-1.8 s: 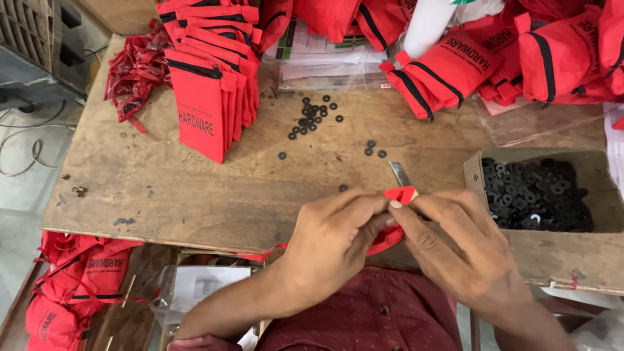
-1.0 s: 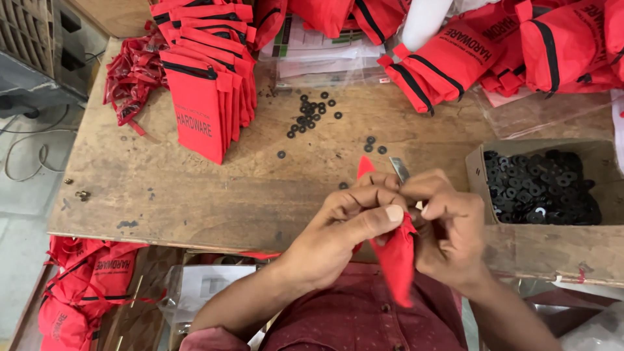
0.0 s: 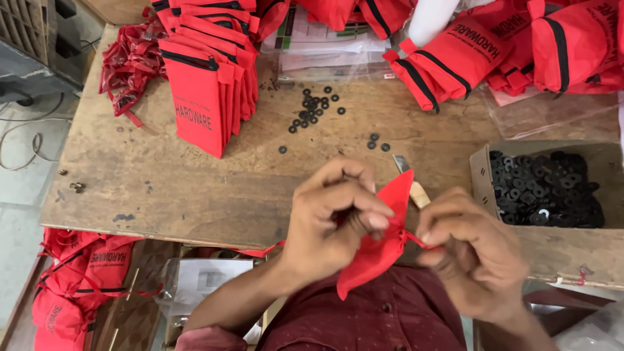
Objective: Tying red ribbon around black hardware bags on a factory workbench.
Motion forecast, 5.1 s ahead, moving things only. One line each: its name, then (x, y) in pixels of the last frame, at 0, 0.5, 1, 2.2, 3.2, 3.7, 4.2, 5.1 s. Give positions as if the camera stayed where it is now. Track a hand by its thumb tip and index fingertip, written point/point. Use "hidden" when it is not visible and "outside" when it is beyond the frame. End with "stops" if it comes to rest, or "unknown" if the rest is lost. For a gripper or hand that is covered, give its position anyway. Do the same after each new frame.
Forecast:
red zippered hardware pouch: (378, 244) (348, 94) (348, 111) stops
long red ribbon: (411, 237) (357, 157) (370, 189) (380, 217) (373, 222) (374, 241) (368, 234) (381, 227)
wooden-handled knife: (412, 183) (412, 183) (412, 183) (390, 230) (383, 247) (392, 236) (386, 254) (394, 234)
left hand: (383, 216)/(384, 214) (328, 225)/(330, 219) (364, 236)/(367, 209) (351, 213)/(381, 207) (365, 280)/(369, 199) (372, 244)/(358, 239) (353, 218)/(349, 204) (366, 234)/(346, 234)
right hand: (414, 249)/(424, 232) (402, 84)/(390, 66) (411, 195)/(425, 184) (393, 249)/(391, 233) (389, 251)/(387, 245) (402, 243)/(401, 238) (392, 253)/(387, 246) (401, 239)/(396, 237)

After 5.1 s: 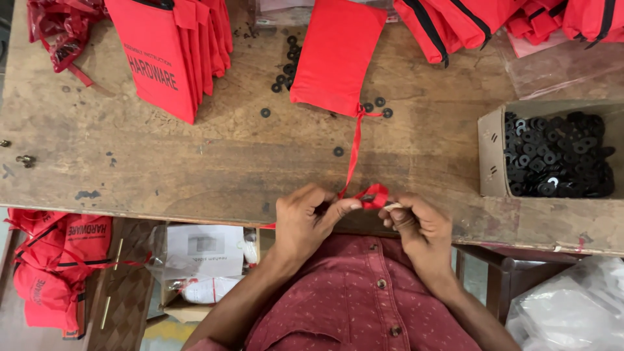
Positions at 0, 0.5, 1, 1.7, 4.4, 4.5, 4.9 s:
long red ribbon: (372, 196) (372, 198) (362, 202) (377, 200) (403, 182) (435, 165) (425, 193)
wooden-handled knife: (388, 206) (409, 196) (442, 170) (439, 146) stops
left hand: (357, 206)/(333, 206) (353, 206)/(339, 199) (342, 205)/(338, 195) (352, 198)/(349, 164) (379, 186)/(385, 164) (382, 190)/(380, 167) (373, 206)/(377, 191)
right hand: (394, 207)/(389, 205) (415, 201)/(411, 198) (443, 187)/(448, 170) (376, 201)/(371, 187) unknown

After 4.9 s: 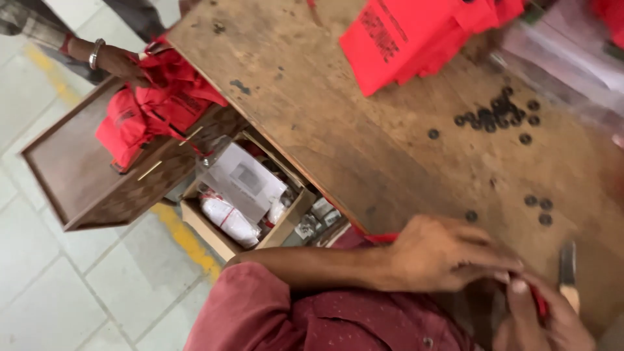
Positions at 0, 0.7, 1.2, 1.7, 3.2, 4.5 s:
red zippered hardware pouch: outside outside outside (545, 181) (542, 177) (540, 183)
long red ribbon: (536, 297) (534, 271) (528, 267) (531, 274) hidden (490, 260)
left hand: (489, 276)/(510, 269) (511, 266)/(519, 260) (501, 257)/(505, 248) (507, 273)/(513, 278) (513, 280)/(481, 267) (502, 247)/(509, 240)
right hand: (509, 281)/(502, 270) outside outside (566, 257)/(588, 217) (498, 290)/(511, 290) (540, 238)/(527, 234)

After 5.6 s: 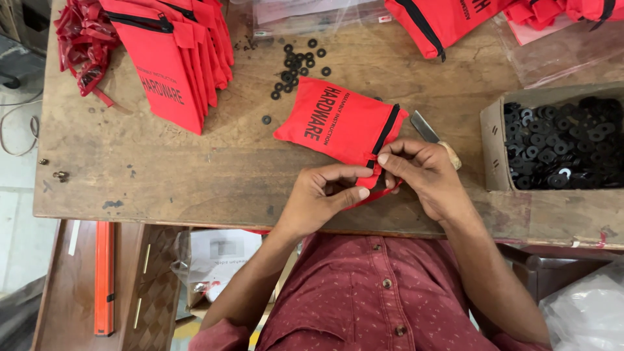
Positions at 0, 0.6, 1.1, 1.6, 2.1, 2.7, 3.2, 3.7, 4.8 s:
long red ribbon: (373, 197) (369, 200) (367, 201) (385, 221) (360, 231) (359, 231) (358, 230) (356, 229) (367, 198)
left hand: (365, 193)/(369, 175) (364, 186)/(366, 174) (360, 173)/(350, 172) (361, 172)/(361, 166) (358, 184)/(358, 171) (361, 187)/(364, 173) (362, 184)/(364, 172) (357, 187)/(360, 173) (363, 206)/(359, 185)
right hand: (385, 158)/(379, 158) (384, 160)/(377, 158) (383, 160)/(376, 159) (402, 199)/(398, 193) (390, 205)/(388, 203) (394, 204)/(390, 203) (383, 196)/(379, 196) (374, 192)/(388, 174) (371, 204)/(356, 183)

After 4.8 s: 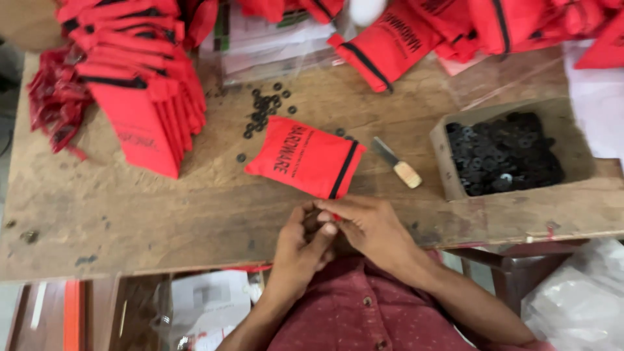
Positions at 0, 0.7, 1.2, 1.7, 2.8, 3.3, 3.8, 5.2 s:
red zippered hardware pouch: (306, 158) (294, 153) (339, 180) (338, 245) (313, 284) (332, 256) (337, 271) (318, 257)
long red ribbon: (334, 216) (311, 186) (298, 230) (316, 251) (325, 241) (331, 213) (344, 214) (335, 241)
left hand: (332, 225)/(326, 206) (297, 196)/(310, 193) (281, 243)/(292, 223) (307, 264)/(314, 244) (305, 235)/(302, 242) (313, 226)/(328, 226) (339, 240)/(343, 218) (344, 261)/(333, 245)
right hand: (338, 221)/(321, 203) (335, 194)/(328, 192) (311, 291)/(300, 274) (326, 249)/(303, 246) (326, 215)/(317, 223) (326, 221)/(332, 191) (361, 214)/(368, 201) (368, 220)/(339, 214)

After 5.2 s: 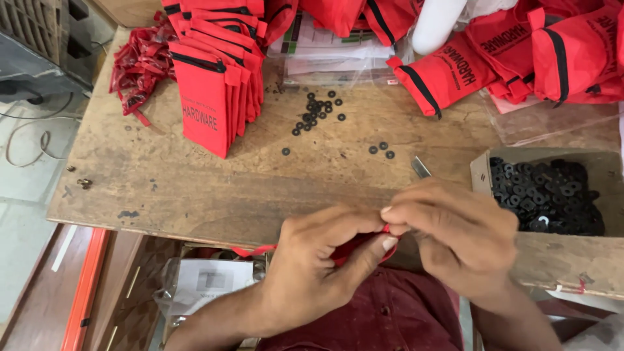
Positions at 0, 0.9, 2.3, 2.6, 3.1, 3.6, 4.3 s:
red zippered hardware pouch: (361, 250) (394, 241) (377, 258) (376, 254) (375, 140) (351, 132) (351, 132)
long red ribbon: (387, 229) (393, 233) (422, 225) (416, 221) (378, 170) (378, 202) (414, 196)
left hand: (394, 246)/(388, 230) (387, 233)/(392, 218) (383, 209)/(395, 219) (384, 202)/(394, 207) (356, 213)/(361, 210) (366, 247)/(366, 213) (390, 214)/(425, 208)
right hand: (416, 221)/(396, 206) (400, 226)/(388, 216) (457, 241)/(445, 244) (445, 250)/(435, 244) (411, 123)/(411, 112) (420, 185)/(416, 163) (408, 246)/(403, 232)

